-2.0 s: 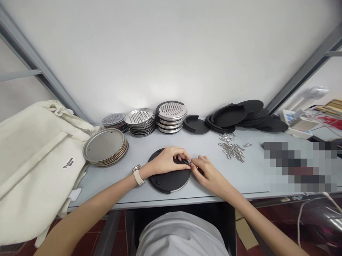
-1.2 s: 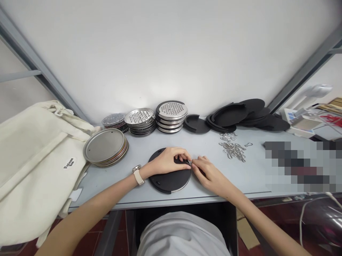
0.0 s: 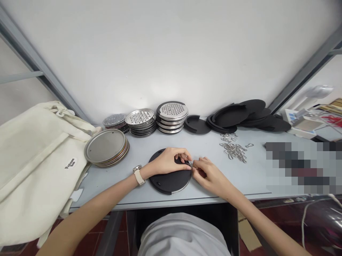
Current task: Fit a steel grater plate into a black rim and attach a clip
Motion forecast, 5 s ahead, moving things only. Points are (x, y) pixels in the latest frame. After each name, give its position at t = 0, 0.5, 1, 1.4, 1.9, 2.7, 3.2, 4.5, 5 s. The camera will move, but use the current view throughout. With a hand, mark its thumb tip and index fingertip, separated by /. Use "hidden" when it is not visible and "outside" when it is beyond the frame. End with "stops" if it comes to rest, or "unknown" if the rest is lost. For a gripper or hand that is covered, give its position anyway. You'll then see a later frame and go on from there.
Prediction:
right hand: (193, 169)/(200, 176) (193, 168)/(196, 176) (192, 164)/(196, 174) (192, 164)/(195, 173) (193, 164)/(192, 167) (194, 164)/(195, 172) stops

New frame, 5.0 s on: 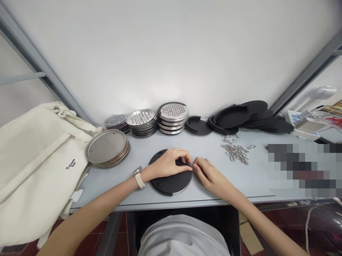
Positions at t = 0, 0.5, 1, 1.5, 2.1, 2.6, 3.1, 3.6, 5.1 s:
left hand: (192, 169)/(191, 165) (191, 169)/(192, 163) (191, 168)/(192, 163) (191, 168)/(192, 164) (191, 167)/(193, 164) (187, 160)/(190, 161) (191, 168)/(190, 163) (192, 169)/(191, 163) (187, 159)/(188, 163)

